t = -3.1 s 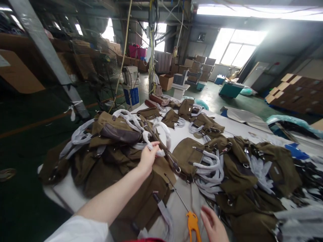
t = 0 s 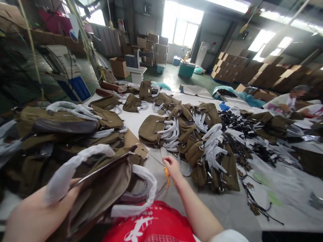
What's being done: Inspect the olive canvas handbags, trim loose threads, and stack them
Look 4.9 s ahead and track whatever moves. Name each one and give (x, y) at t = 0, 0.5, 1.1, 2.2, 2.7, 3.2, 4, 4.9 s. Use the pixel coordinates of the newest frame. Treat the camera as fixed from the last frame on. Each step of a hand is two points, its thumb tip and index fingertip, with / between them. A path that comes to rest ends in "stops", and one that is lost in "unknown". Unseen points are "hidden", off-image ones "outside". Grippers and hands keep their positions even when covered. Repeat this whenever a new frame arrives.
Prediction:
orange air blow gun: (167, 173) (174, 172) (167, 184) (178, 161) (169, 173) stops
olive canvas handbag: (90, 207) (54, 204) (27, 206) (115, 179) stops
olive canvas handbag: hidden hidden hidden hidden (94, 117) (131, 120) (138, 153) (112, 221)
right hand: (163, 167)/(162, 167) (169, 174)/(169, 184) (159, 188)/(162, 187) (172, 164)/(174, 172) unknown

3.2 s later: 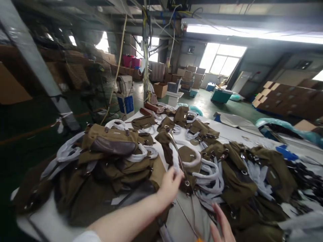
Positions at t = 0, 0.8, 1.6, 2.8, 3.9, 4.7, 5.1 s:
olive canvas handbag: (174, 158) outside outside outside outside outside outside
left hand: (182, 171)/(182, 174) (183, 238)/(182, 203) outside unknown
right hand: (209, 217)/(210, 203) outside outside outside outside outside outside

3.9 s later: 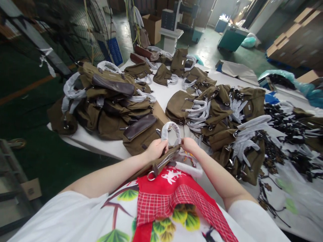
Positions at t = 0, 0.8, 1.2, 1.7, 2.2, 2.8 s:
olive canvas handbag: (159, 165) (153, 144) (156, 141) (163, 144) (162, 147) (92, 149)
left hand: (168, 141)/(165, 150) (146, 118)/(146, 117) (149, 125)/(148, 122) (155, 132)/(156, 129) (156, 133)/(156, 130) (64, 135)/(64, 134)
right hand: (182, 147)/(180, 148) (163, 175)/(166, 176) (167, 155)/(158, 150) (148, 154)/(151, 159) (161, 148)/(163, 155) (188, 154)/(187, 154)

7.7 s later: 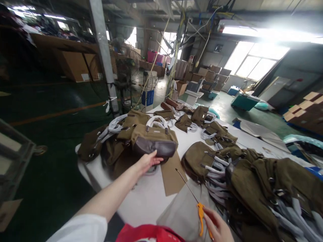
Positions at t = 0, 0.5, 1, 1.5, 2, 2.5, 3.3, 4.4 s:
orange air blow gun: (201, 212) (204, 213) (207, 215) (210, 216) (210, 216) (210, 216) (210, 216) (211, 237)
olive canvas handbag: (154, 141) (187, 193) (183, 235) outside outside outside (167, 229) (107, 215)
left hand: (157, 151)/(159, 154) (156, 207)/(151, 206) (176, 226)/(176, 219) unknown
right hand: (205, 216)/(202, 210) (202, 212)/(203, 201) outside/(207, 222) outside/(198, 237) outside (201, 236)/(198, 233) outside outside

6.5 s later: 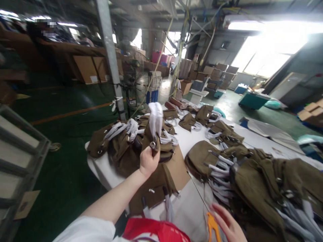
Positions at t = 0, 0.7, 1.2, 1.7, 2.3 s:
olive canvas handbag: (152, 136) (187, 212) (176, 240) (167, 239) (181, 234)
left hand: (158, 150)/(157, 152) (182, 198)/(183, 178) outside (187, 203)/(183, 228) (182, 201)/(180, 225)
right hand: (211, 213)/(210, 201) outside outside/(231, 221) outside unknown

